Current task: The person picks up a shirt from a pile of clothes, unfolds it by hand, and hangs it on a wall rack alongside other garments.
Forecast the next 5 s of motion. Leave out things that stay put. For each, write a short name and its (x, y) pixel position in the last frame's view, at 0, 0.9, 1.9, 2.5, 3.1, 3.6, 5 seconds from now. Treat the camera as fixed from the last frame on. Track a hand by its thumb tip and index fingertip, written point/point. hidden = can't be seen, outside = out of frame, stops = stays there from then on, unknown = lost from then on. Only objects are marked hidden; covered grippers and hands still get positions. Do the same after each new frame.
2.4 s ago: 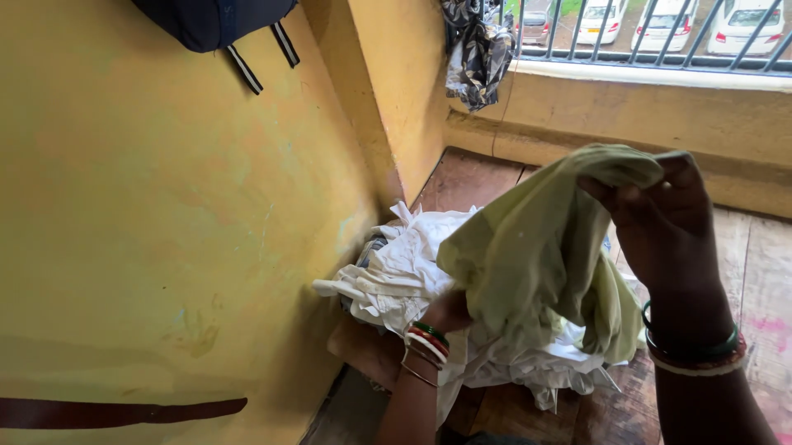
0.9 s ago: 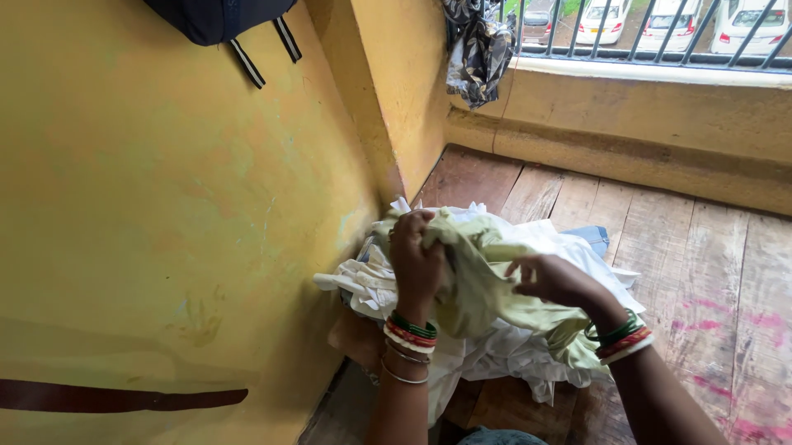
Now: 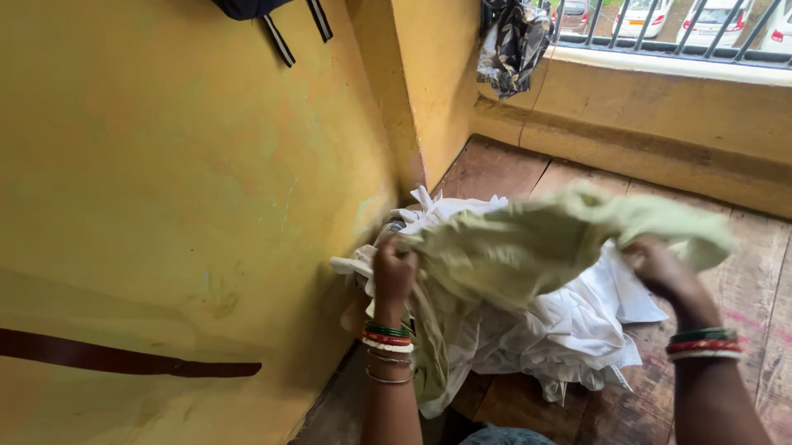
light green shirt: (532, 247) (528, 257) (529, 160) (505, 262) (504, 251) (504, 247) (534, 278)
left hand: (413, 253)/(415, 241) (441, 294)/(440, 294) (419, 235)/(418, 216) (450, 280)/(450, 265) (470, 268)/(484, 258) (440, 266)/(441, 244) (465, 312)/(466, 297)
right hand: (619, 257)/(617, 246) (562, 195)/(540, 191) (582, 200)/(583, 191) (532, 308)/(533, 309) (533, 294)/(533, 283) (559, 240)/(566, 234) (543, 340)/(542, 321)

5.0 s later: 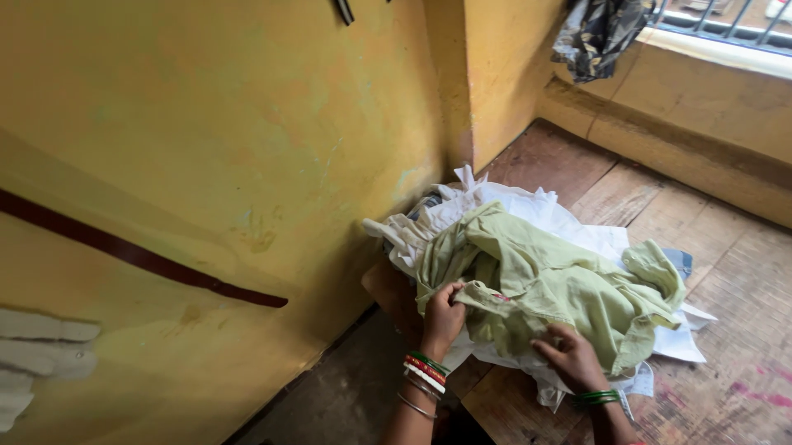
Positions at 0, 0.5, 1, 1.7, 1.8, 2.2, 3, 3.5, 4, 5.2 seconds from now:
light green shirt: (544, 284) (524, 297) (304, 382) outside outside outside outside outside (162, 424) outside
left hand: (464, 298)/(470, 285) (423, 333)/(433, 311) (114, 419)/(106, 399) outside outside outside outside/(10, 385) outside (12, 362)/(45, 358) outside
right hand: (537, 346)/(542, 328) (521, 330)/(527, 323) (223, 429)/(205, 415) outside outside/(22, 409) outside outside/(60, 299) (50, 272)/(85, 274) (71, 288)/(113, 288) outside

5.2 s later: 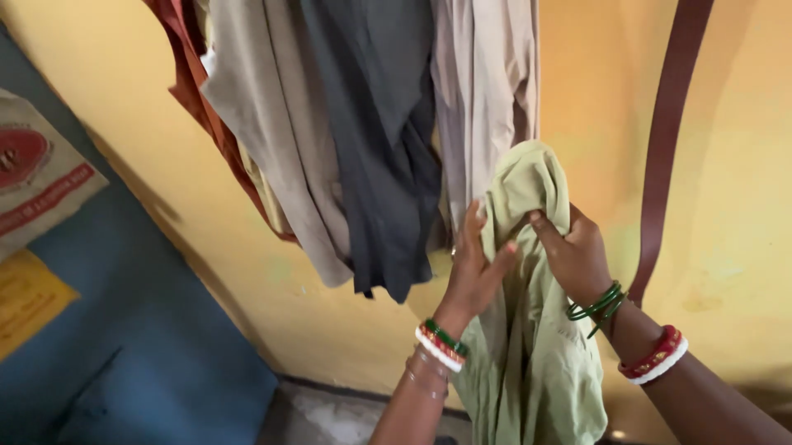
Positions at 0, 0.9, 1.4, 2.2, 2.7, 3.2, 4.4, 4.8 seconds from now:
light green shirt: (532, 315) (476, 191) (495, 147) (464, 53) (449, 11) outside outside outside
left hand: (513, 247)/(474, 202) (431, 143)/(435, 141) (464, 96)/(461, 75) outside outside outside outside outside
right hand: (535, 214)/(534, 210) (473, 57)/(481, 26) (492, 33)/outside outside outside outside outside outside

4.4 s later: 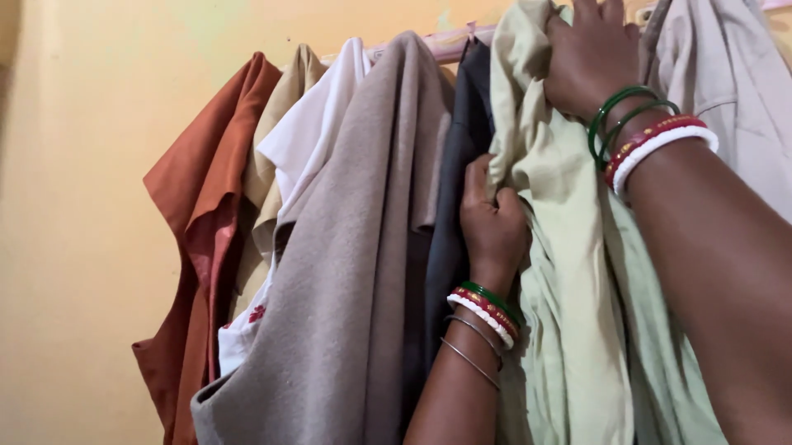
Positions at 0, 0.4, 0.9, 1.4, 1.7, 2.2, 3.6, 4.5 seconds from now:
light green shirt: (582, 253) (579, 268) (577, 278) (583, 291) (567, 282) (566, 279) (644, 347) outside
left hand: (503, 187)/(499, 156) (516, 195)/(520, 202) (510, 189)/(523, 214) (518, 108)/(501, 75) (493, 92)/(506, 43) (496, 78)/(513, 38) (522, 239)/(514, 216) (514, 359)/(493, 307)
right hand: (551, 76)/(553, 24) (540, 59)/(525, 17) (540, 91)/(523, 46) (567, 106)/(548, 38) (562, 109)/(536, 52) (559, 67)/(541, 4) (668, 217)/(652, 119) outside

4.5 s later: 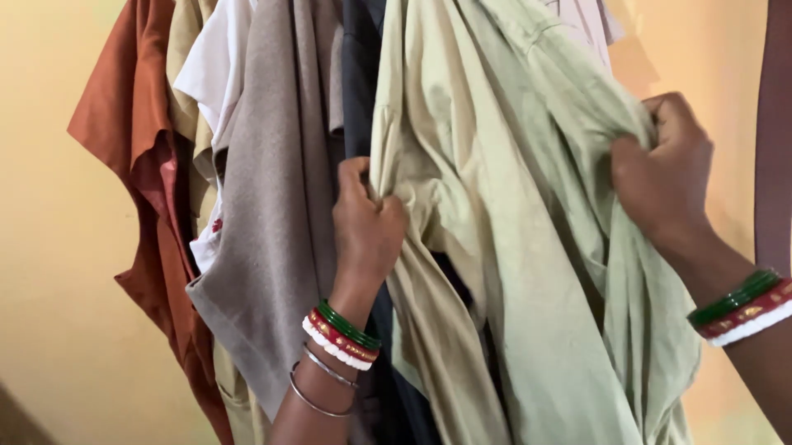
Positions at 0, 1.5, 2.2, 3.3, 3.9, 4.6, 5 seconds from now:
light green shirt: (526, 229) (508, 293) (511, 303) (506, 306) (502, 298) (495, 285) (500, 286)
left hand: (398, 202)/(383, 173) (469, 345)/(443, 323) (430, 368)/(419, 371) (501, 423)/(479, 414) (468, 431)/(426, 427) outside outside
right hand: (603, 154)/(610, 136) (609, 354)/(613, 335) (617, 368)/(629, 326) (667, 403)/(663, 411) outside/(638, 399) outside outside

